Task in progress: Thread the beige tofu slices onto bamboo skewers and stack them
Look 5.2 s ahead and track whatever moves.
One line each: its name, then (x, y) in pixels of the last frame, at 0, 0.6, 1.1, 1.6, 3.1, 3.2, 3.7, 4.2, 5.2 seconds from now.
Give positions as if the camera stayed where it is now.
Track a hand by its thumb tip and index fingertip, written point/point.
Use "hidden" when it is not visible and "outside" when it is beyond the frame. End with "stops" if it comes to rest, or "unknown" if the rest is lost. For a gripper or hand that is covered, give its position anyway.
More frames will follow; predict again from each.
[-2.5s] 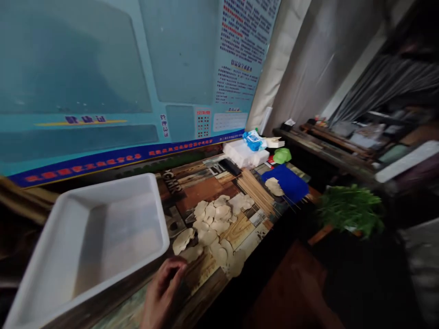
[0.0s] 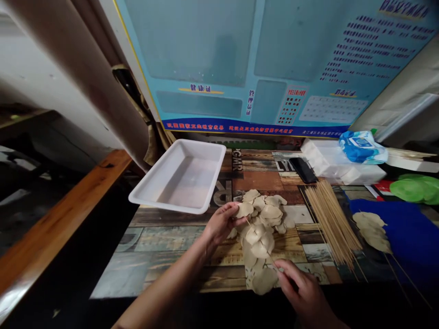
bamboo skewer with tofu slices: (261, 242) (256, 233) (253, 235) (251, 231) (284, 229) (284, 230) (277, 238) (263, 245) (260, 241)
beige tofu slice: (244, 210) (245, 209) (243, 209) (244, 208) (269, 214) (270, 215) (264, 222) (252, 229) (252, 227)
beige tofu slice: (226, 231) (226, 231) (226, 231) (226, 231) (226, 231) (226, 231) (230, 227) (241, 213) (245, 216)
left hand: (238, 206)/(239, 206) (238, 207)/(241, 206) (239, 210)/(240, 206) (239, 211)/(238, 206) (235, 220)/(236, 218) (231, 228)/(232, 227) (231, 225)/(229, 227) (238, 212)/(237, 211) (241, 217)/(240, 213)
right hand: (281, 272)/(272, 266) (278, 263)/(270, 259) (278, 265)/(270, 259) (276, 261)/(268, 255) (299, 262)/(290, 256) (299, 263)/(290, 258) (295, 269)/(285, 265) (287, 277)/(277, 270) (288, 275)/(276, 267)

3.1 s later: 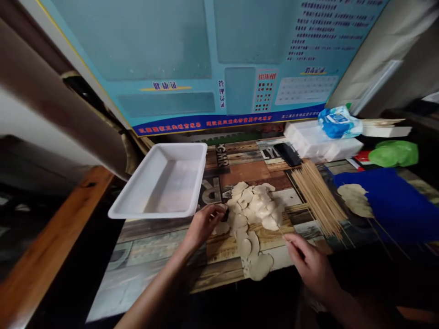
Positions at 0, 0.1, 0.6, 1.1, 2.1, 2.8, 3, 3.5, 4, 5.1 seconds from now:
bamboo skewer with tofu slices: (270, 216) (269, 217) (264, 225) (253, 233) (252, 230) (249, 229) (250, 227) (257, 228) (350, 192) (359, 199)
beige tofu slice: (259, 203) (259, 204) (254, 212) (244, 221) (243, 219) hidden hidden hidden hidden hidden
beige tofu slice: (222, 228) (222, 228) (223, 223) (231, 208) (233, 210) (235, 218) (238, 217) (244, 215) (338, 181) hidden
left hand: (226, 216)/(226, 214) (223, 223)/(224, 223) (221, 221)/(221, 223) (225, 207)/(226, 206) (229, 212)/(228, 208) (231, 213)/(234, 209) (238, 215)/(238, 210) (247, 220)/(245, 212) (242, 220)/(240, 210) (260, 207)/(260, 205)
right hand: (290, 243)/(282, 240) (290, 245)/(282, 241) (287, 251)/(278, 249) (280, 260)/(271, 255) (280, 258)/(269, 253) (275, 256)/(265, 251) (276, 256)/(265, 251) (280, 251)/(270, 248) (359, 215)/(350, 211) (310, 227)/(303, 223)

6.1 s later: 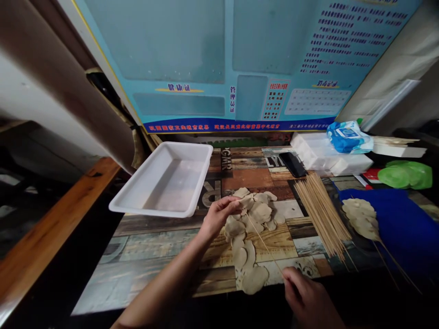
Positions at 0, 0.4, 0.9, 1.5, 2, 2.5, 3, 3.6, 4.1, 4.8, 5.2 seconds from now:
bamboo skewer: (263, 240) (263, 242) (265, 240) (266, 240) (278, 229) (264, 239) stops
beige tofu slice: (245, 204) (246, 204) (247, 209) (264, 235) (277, 229) (262, 239) stops
beige tofu slice: hidden hidden hidden hidden hidden (242, 209) (240, 205) (245, 209) (243, 209) (243, 213) (255, 222)
left hand: (240, 204)/(242, 202) (240, 205)/(243, 203) (244, 210)/(245, 207) (260, 229)/(258, 212) (259, 211)/(259, 211) (242, 203)/(240, 202) (237, 202)/(238, 199) (240, 208)/(242, 206) (240, 207)/(240, 204) (244, 215)/(245, 209) (253, 228)/(250, 202)
right hand: (287, 281)/(281, 284) (289, 279)/(280, 280) (290, 277)/(281, 278) (290, 276)/(280, 275) (301, 276)/(291, 275) (291, 281)/(283, 283) stops

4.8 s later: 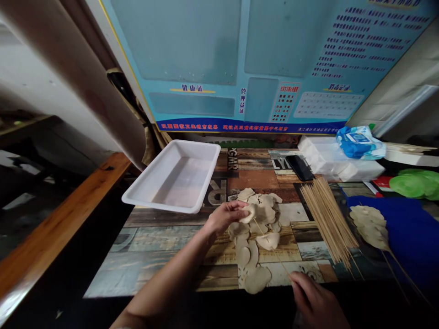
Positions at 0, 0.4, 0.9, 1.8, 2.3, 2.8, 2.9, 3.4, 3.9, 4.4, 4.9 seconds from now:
bamboo skewer: (269, 241) (267, 241) (289, 227) (278, 236) (271, 238) stops
beige tofu slice: (268, 241) (266, 240) (291, 229) (279, 238) (273, 240) (273, 240) (273, 239) (273, 237) (271, 239) (275, 240) (272, 243)
beige tofu slice: (248, 213) (260, 222) (283, 215) (272, 224) (265, 227) (266, 226) (266, 227) (266, 224) (271, 225) (273, 227) (270, 232)
beige tofu slice: hidden hidden hidden (256, 203) (255, 203) (259, 203) (259, 203) (262, 209) (266, 215) (267, 216) (268, 219)
left hand: (249, 214)/(250, 209) (257, 227)/(256, 202) (259, 215)/(262, 208) (257, 203)/(253, 204) (252, 201)/(251, 200) (255, 206)/(252, 201) (255, 207)/(253, 201) (263, 215)/(261, 202) (272, 232)/(273, 216) (271, 235)/(274, 220) (268, 223)/(271, 221)
right hand: (296, 283)/(287, 281) (296, 284)/(286, 283) (311, 278)/(300, 274) (304, 285)/(296, 286) (297, 287)/(291, 290) (298, 286)/(290, 286) (298, 286)/(290, 283) (295, 284)/(287, 284) (295, 284)/(287, 288) (295, 285)/(292, 297) (296, 285)/(293, 298)

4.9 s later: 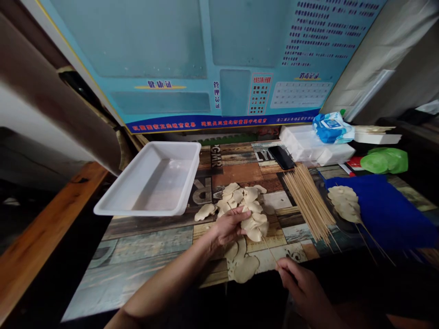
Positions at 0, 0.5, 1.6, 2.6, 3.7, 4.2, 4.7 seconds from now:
bamboo skewer: (257, 228) (273, 222) (257, 231) (258, 231) (255, 230) (262, 221) (351, 203)
beige tofu slice: (257, 232) (275, 228) (259, 237) (262, 237) (259, 236) (266, 231) hidden
beige tofu slice: (254, 222) (271, 217) (254, 227) (256, 229) (254, 228) (262, 221) hidden
beige tofu slice: (252, 210) (269, 206) (248, 218) (249, 218) (249, 218) (257, 211) hidden
beige tofu slice: hidden hidden (236, 199) (238, 205) (242, 208) (253, 200) hidden
left hand: (252, 214)/(255, 211) (239, 203)/(241, 196) (236, 201)/(236, 195) (237, 206)/(239, 200) (246, 212)/(246, 213) (250, 222)/(249, 215) (246, 215)/(246, 211)
right hand: (279, 267)/(278, 279) (290, 264)/(286, 271) (280, 271)/(277, 277) (284, 269)/(277, 271) (280, 270)/(276, 276) (289, 264)/(284, 272) (377, 228)/(369, 228)

